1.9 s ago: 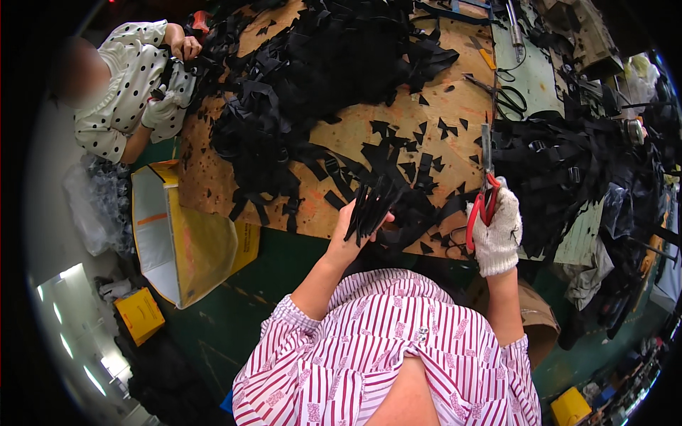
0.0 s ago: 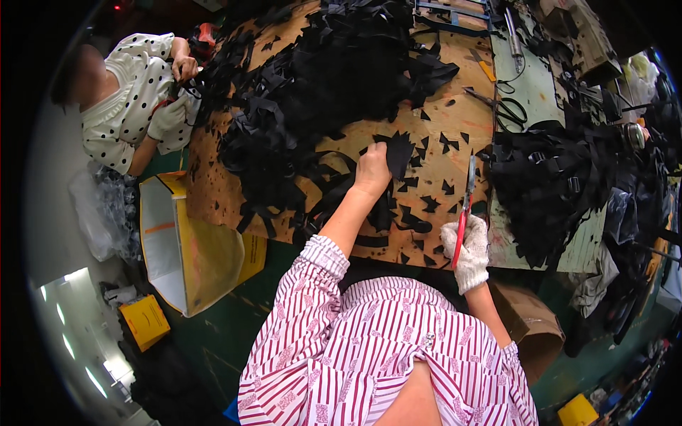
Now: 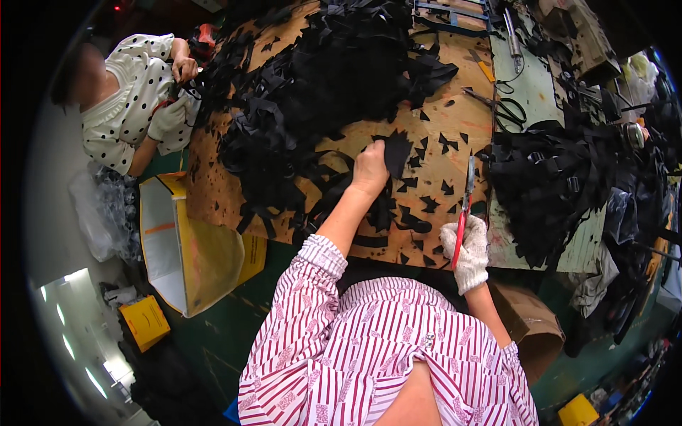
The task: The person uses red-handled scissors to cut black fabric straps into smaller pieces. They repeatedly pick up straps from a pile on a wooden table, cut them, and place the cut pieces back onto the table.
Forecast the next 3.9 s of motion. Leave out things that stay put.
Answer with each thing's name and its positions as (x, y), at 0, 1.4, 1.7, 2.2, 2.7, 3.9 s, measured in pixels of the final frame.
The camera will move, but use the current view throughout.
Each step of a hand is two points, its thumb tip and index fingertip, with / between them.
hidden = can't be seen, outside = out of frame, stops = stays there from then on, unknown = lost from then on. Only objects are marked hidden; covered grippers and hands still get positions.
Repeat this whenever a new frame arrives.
red-handled scissors: (467, 204) (468, 192) (466, 225) (447, 237) (444, 240) (472, 227)
bundle of black fabric straps: (390, 170) (408, 210) (392, 196) (398, 195) (399, 201) (404, 213)
left hand: (378, 159)/(380, 147) (424, 222)/(425, 215) (410, 204)/(408, 199) (418, 202)/(415, 200) (414, 228)/(413, 206) (414, 232)/(417, 222)
right hand: (444, 233)/(460, 219) (442, 222)/(463, 204) (444, 259)/(463, 239) (431, 276)/(459, 240) (433, 267)/(445, 251) (454, 252)/(461, 237)

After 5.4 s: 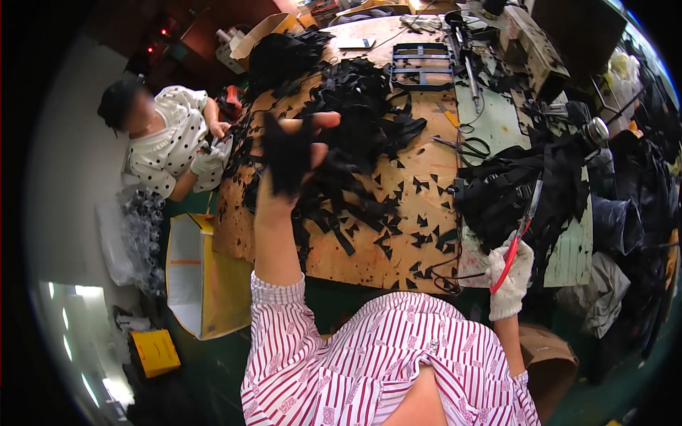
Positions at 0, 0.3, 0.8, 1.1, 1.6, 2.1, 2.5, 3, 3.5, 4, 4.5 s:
red-handled scissors: (519, 234) (539, 242) (524, 222) (519, 186) (521, 207) (505, 218) (583, 276) (601, 300) (589, 306) (588, 298) (583, 305)
bundle of black fabric straps: (304, 160) (317, 109) (411, 142) (458, 182) (414, 167) (408, 201) (399, 206) (498, 187) (521, 179) (513, 173) (513, 186)
left hand: (312, 140)/(316, 119) (297, 92)/(309, 66) (443, 125)/(437, 125) (492, 185)/(485, 180) (455, 164)/(449, 159) (418, 170)/(414, 164) (538, 282)/(527, 212) (571, 168)/(558, 146) (552, 147)/(540, 129) (546, 139)/(539, 107) (544, 197)/(551, 183)
right hand: (494, 255)/(513, 240) (509, 262)/(531, 247) (493, 255)/(518, 229) (491, 222)/(512, 200) (484, 248)/(508, 216) (485, 260)/(489, 238) (558, 289)/(568, 272) (580, 303)/(589, 296) (572, 308)/(581, 301) (568, 303)/(578, 298) (566, 307)/(575, 303)

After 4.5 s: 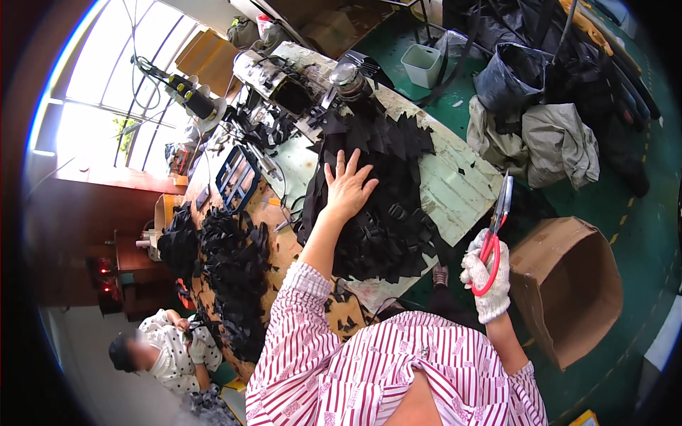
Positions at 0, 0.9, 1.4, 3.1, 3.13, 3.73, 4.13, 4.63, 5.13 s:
red-handled scissors: (493, 233) (381, 264) (323, 298) (282, 320) (282, 320) (302, 328) (307, 329) (310, 329) (313, 329)
black strap with triangular end: hidden hidden hidden (269, 333) (268, 334) (278, 327) (278, 328) (286, 330) (292, 331)
left hand: (374, 184)/(371, 165) (304, 260)/(303, 257) (275, 339)/(270, 339) (268, 334)/(269, 326) (268, 335)/(268, 326) (274, 328)/(275, 326) (272, 326)/(274, 325) (282, 327)/(284, 327) (289, 330)/(291, 330)
right hand: (469, 260)/(482, 241) (387, 299)/(385, 273) (335, 325)/(337, 306) (292, 344)/(295, 329) (293, 344)/(295, 330) (312, 354)/(312, 329) (318, 355)/(315, 323) (320, 350)/(319, 330) (322, 347)/(322, 332)

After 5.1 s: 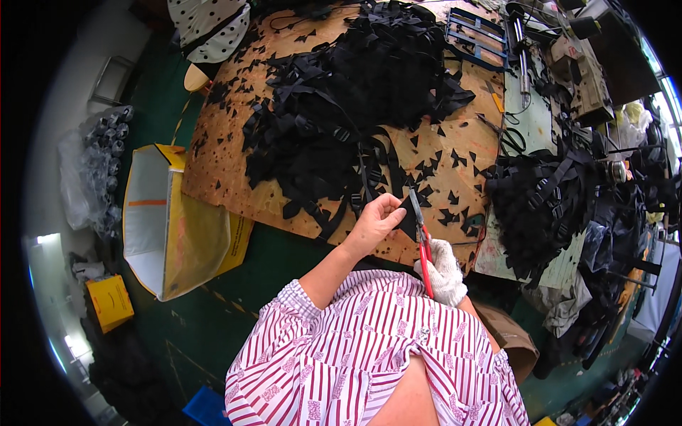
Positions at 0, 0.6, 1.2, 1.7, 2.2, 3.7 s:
red-handled scissors: (422, 234) (431, 240) (453, 228) (447, 228) (444, 223) (432, 215)
black strap with triangular end: (406, 215) (412, 222) (409, 226) (338, 215) hidden hidden
black strap with triangular end: hidden hidden hidden hidden (337, 155) (382, 198)
left hand: (405, 210)/(402, 211) (411, 217)/(408, 219) (404, 218)/(404, 217) (318, 186)/(328, 183) (333, 146)/(333, 139) (379, 186)/(386, 190)
right hand: (418, 262)/(426, 245) (423, 267)/(430, 252) (440, 249)/(438, 239) (439, 246)/(437, 236) (435, 244)/(434, 237) (415, 247)/(426, 231)

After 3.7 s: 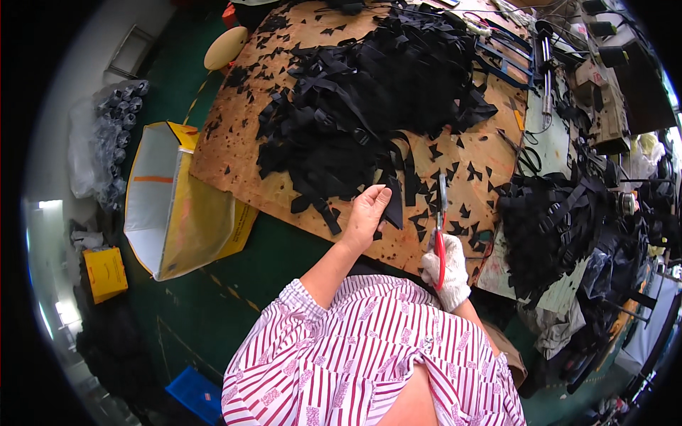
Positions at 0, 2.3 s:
red-handled scissors: (440, 226) (426, 247)
black strap with triangular end: (391, 202) (412, 225)
left hand: (390, 190)/(396, 194) (408, 217)/(409, 212)
right hand: (419, 256)/(432, 241) (419, 268)/(425, 255)

